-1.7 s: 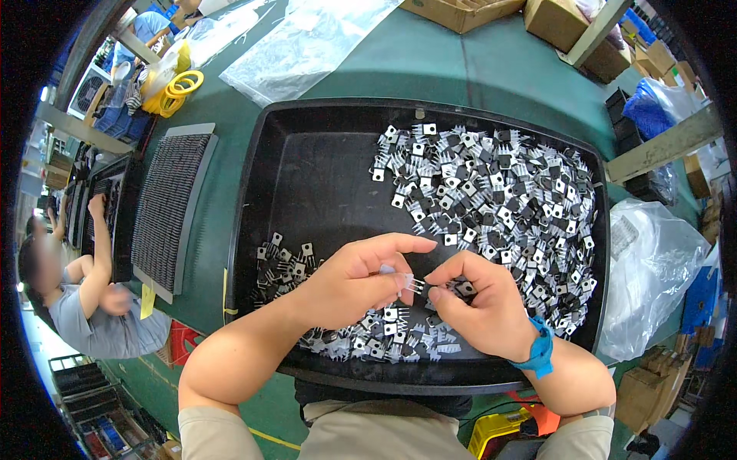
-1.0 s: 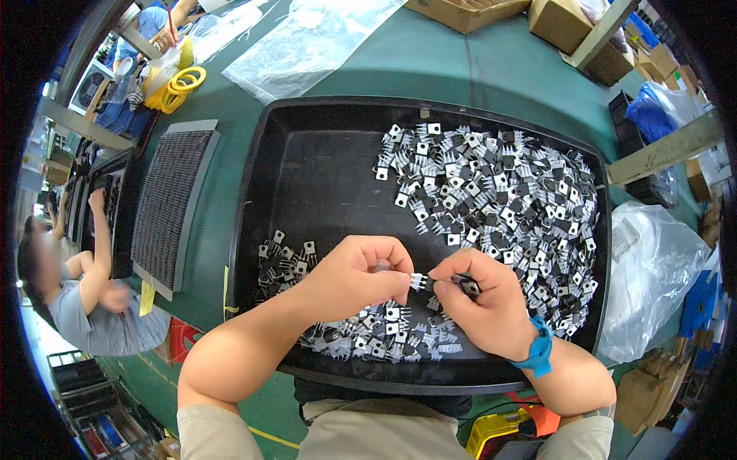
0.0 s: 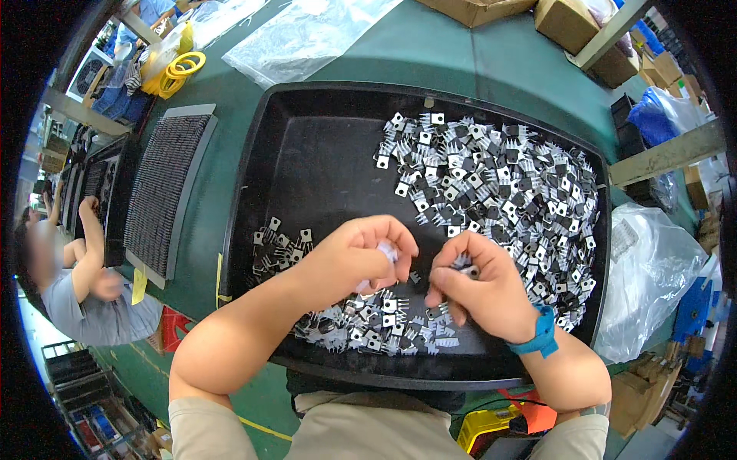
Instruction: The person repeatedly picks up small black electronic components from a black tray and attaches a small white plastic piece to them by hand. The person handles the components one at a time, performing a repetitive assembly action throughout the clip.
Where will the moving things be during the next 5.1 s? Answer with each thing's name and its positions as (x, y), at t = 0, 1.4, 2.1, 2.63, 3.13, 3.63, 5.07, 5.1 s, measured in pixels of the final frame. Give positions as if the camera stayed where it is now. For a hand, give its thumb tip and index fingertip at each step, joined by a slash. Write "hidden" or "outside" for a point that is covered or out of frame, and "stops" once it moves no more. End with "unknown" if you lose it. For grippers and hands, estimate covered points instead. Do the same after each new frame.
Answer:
black three-pin transistor: hidden (442, 265) (430, 284) (430, 284) (434, 274) (431, 276) hidden hidden
white plastic pin sleeve: hidden (406, 267) (409, 281) (412, 280) (417, 273) (417, 275) hidden hidden
handful of black transistors: (465, 266) (469, 279) (452, 295) (454, 297) (461, 282) (460, 282) (444, 311) (447, 307)
left hand: (402, 273)/(411, 259) (406, 271)/(421, 244) (410, 282)/(428, 251) (411, 281)/(427, 250) (403, 277)/(421, 252) (413, 278)/(413, 280) (407, 244)/(414, 242) (407, 244)/(414, 243)
right hand: (436, 281)/(435, 275) (447, 280)/(445, 262) (433, 292)/(426, 277) (431, 292)/(427, 277) (438, 284)/(432, 269) (435, 285)/(430, 269) (418, 320)/(423, 309) (420, 317)/(425, 304)

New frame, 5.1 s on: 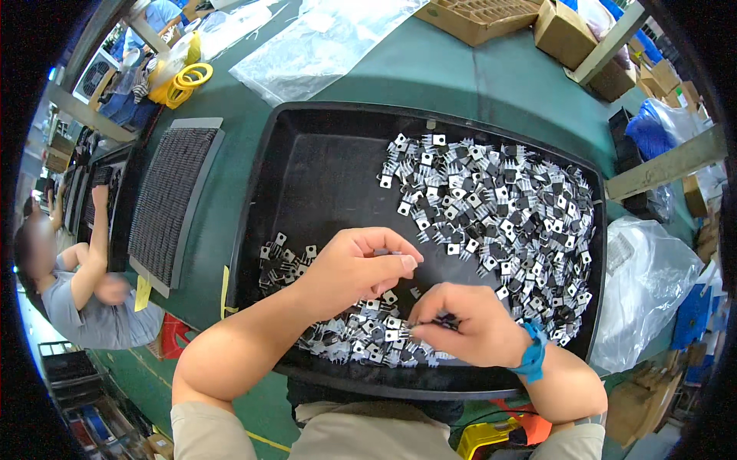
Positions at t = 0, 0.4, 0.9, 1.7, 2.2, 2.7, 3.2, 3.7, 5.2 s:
black three-pin transistor: hidden (440, 283) (436, 287) (438, 280) (429, 290) (427, 289) hidden hidden hidden
white plastic pin sleeve: (410, 261) (411, 264) (414, 272) (420, 280) (418, 290) (416, 289) hidden hidden hidden
handful of black transistors: (446, 321) (472, 292) (467, 294) (468, 292) (458, 297) (461, 285) hidden hidden (467, 289)
left hand: (408, 261)/(415, 260) (408, 264)/(417, 266) (414, 269)/(418, 277) (419, 284)/(419, 289) (416, 292)/(412, 292) (415, 290)/(410, 291) (401, 264)/(414, 261) (410, 264)/(421, 255) (416, 276)/(430, 260)
right hand: (420, 330)/(426, 318) (443, 293)/(446, 280) (439, 294)/(442, 283) (441, 289)/(444, 279) (432, 298)/(434, 288) (437, 288)/(436, 281) (423, 313)/(421, 304) (417, 359)/(420, 343) (441, 293)/(441, 282)

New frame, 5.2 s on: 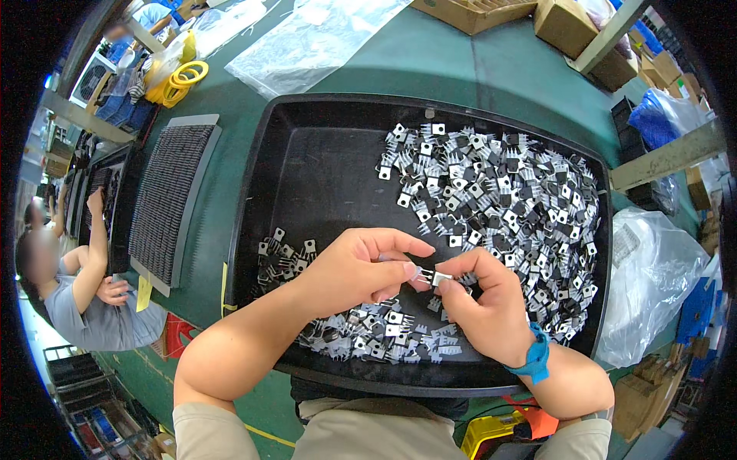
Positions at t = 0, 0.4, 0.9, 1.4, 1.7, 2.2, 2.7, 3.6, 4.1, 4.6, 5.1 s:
black three-pin transistor: hidden hidden hidden hidden hidden hidden hidden (442, 283) (436, 287) (431, 283) (460, 250)
white plastic pin sleeve: (415, 273) (417, 276) (422, 278) (420, 287) hidden hidden hidden hidden hidden hidden hidden
white plastic pin sleeve: hidden hidden hidden hidden hidden (414, 260) (412, 260) (416, 275) (419, 283) (418, 282) (444, 249)
handful of black transistors: (469, 283) (467, 282) (468, 285) (463, 283) (460, 281) (460, 292) (459, 305) (474, 291) (465, 291) (460, 286) hidden
left hand: (416, 270)/(430, 253) (417, 277)/(433, 254) (416, 281)/(423, 269) (417, 292)/(416, 291) (398, 271)/(412, 253) (410, 259)/(420, 243) (411, 258)/(420, 246) (416, 268)/(423, 248) (417, 276)/(424, 256) (418, 284)/(415, 286) (421, 266)/(417, 270)
right hand: (442, 287)/(442, 276) (444, 284)/(441, 276) (443, 284)/(441, 273) (438, 280)/(438, 275) (434, 289)/(428, 277) (419, 332)/(418, 322) (438, 303)/(424, 267) (444, 288)/(447, 278) (440, 289)/(440, 278) (434, 290)/(433, 279) (457, 261)/(457, 252)

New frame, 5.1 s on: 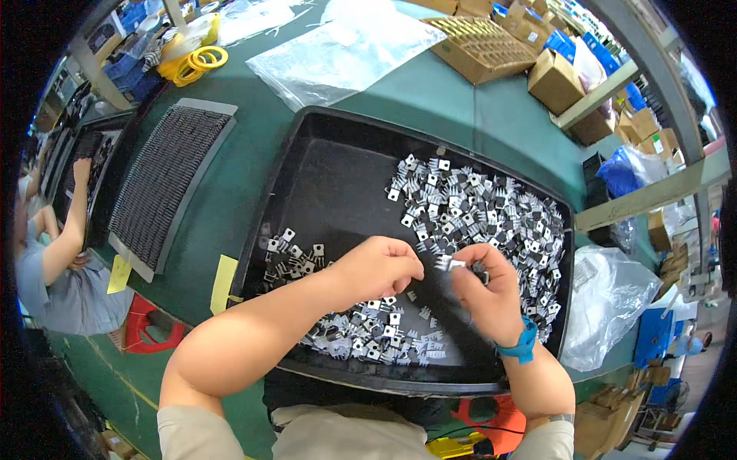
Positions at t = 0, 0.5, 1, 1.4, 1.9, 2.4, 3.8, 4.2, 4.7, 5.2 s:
black three-pin transistor: (454, 264) (411, 212) (373, 168) stops
white plastic pin sleeve: hidden hidden hidden (416, 238) (410, 253) (412, 266) (414, 280) (414, 282) (420, 281) (441, 277)
handful of white plastic sleeves: hidden hidden hidden hidden hidden hidden (388, 270) (390, 274) (391, 272) (379, 283)
left hand: (422, 275)/(417, 279) (431, 292)/(428, 297) (417, 221)/(423, 214) (415, 242)/(424, 233) (412, 256)/(413, 251) (414, 268)/(414, 266) (414, 285)/(417, 282) (415, 290)/(416, 285) (418, 288)/(415, 290) (411, 261)/(411, 275)
right hand: (452, 273)/(452, 266) (406, 183)/(409, 166) (424, 278)/(421, 263) (402, 313)/(400, 299) (420, 325)/(426, 310) (418, 329)/(418, 315) (443, 282)/(448, 267) (436, 285)/(437, 275) (433, 283)/(435, 274) (449, 263)/(445, 260)

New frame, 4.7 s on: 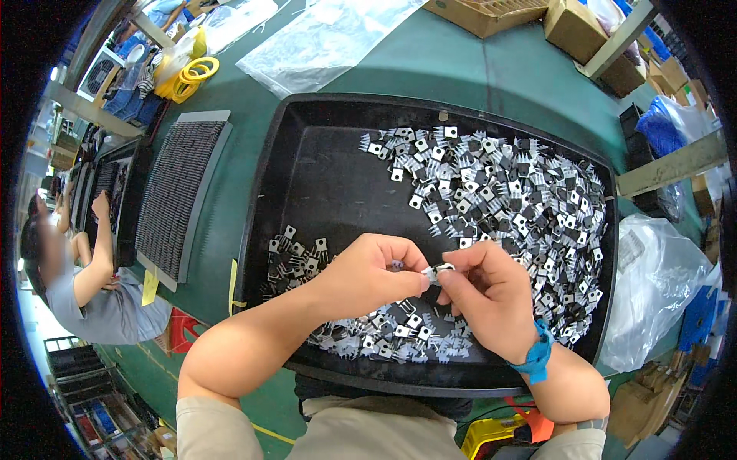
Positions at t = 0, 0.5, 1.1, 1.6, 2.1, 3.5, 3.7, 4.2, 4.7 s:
black three-pin transistor: (442, 270) (463, 258) hidden hidden hidden hidden hidden hidden hidden
black three-pin transistor: hidden hidden hidden (439, 299) (445, 269) (439, 283) (445, 273) (437, 274) hidden
white plastic pin sleeve: (428, 275) (454, 268) hidden hidden hidden hidden hidden hidden hidden
handful of white plastic sleeves: (395, 266) (382, 278) (393, 265) (401, 253) (396, 264) (402, 274) hidden hidden hidden
left hand: (427, 283)/(425, 284) (417, 251)/(420, 267) (405, 262)/(421, 252) (415, 260)/(424, 254) (424, 278)/(431, 272) (425, 288)/(428, 281) (427, 274)/(425, 277) (426, 282)/(422, 284) (414, 251)/(426, 242)
right hand: (443, 277)/(445, 266) (462, 252)/(458, 248) (421, 303)/(414, 294) (435, 307)/(429, 291) (452, 280)/(446, 264) (446, 286)/(441, 275) (449, 278)/(446, 269) (442, 270)/(437, 264) (423, 307)/(421, 294)

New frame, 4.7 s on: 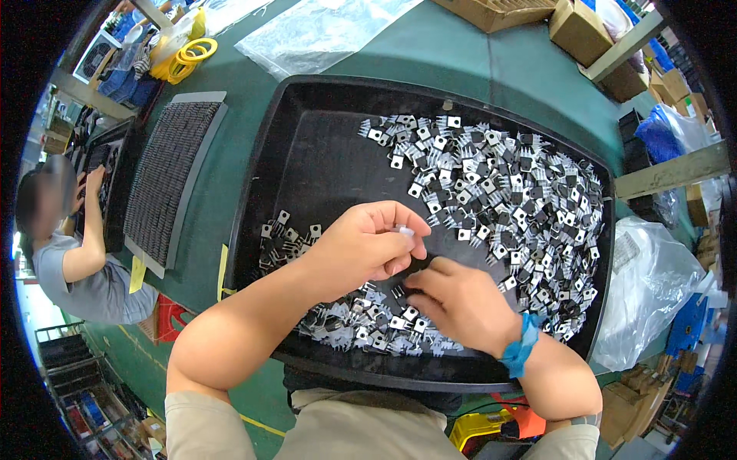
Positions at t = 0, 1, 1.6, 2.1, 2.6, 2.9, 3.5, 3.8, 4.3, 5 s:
black three-pin transistor: hidden (449, 255) (439, 277) (438, 271) hidden hidden hidden hidden hidden hidden
white plastic pin sleeve: (405, 232) (422, 255) (420, 274) (424, 270) hidden hidden hidden hidden hidden hidden
left hand: (413, 241)/(425, 232) (426, 258)/(442, 240) (427, 277)/(446, 250) (424, 273)/(420, 275) (438, 275)/(409, 291) (434, 405)/(390, 360) outside/(376, 391) (404, 414)/(387, 383) (425, 266)/(443, 254) (426, 261)/(430, 251)
right hand: (420, 298)/(417, 285) (461, 268)/(457, 252) (450, 281)/(441, 271) (445, 277)/(439, 264) (440, 267)/(441, 263) (419, 334)/(418, 323) (403, 346)/(408, 333) (418, 328)/(421, 309) (468, 264)/(470, 250) (466, 266)/(465, 250)

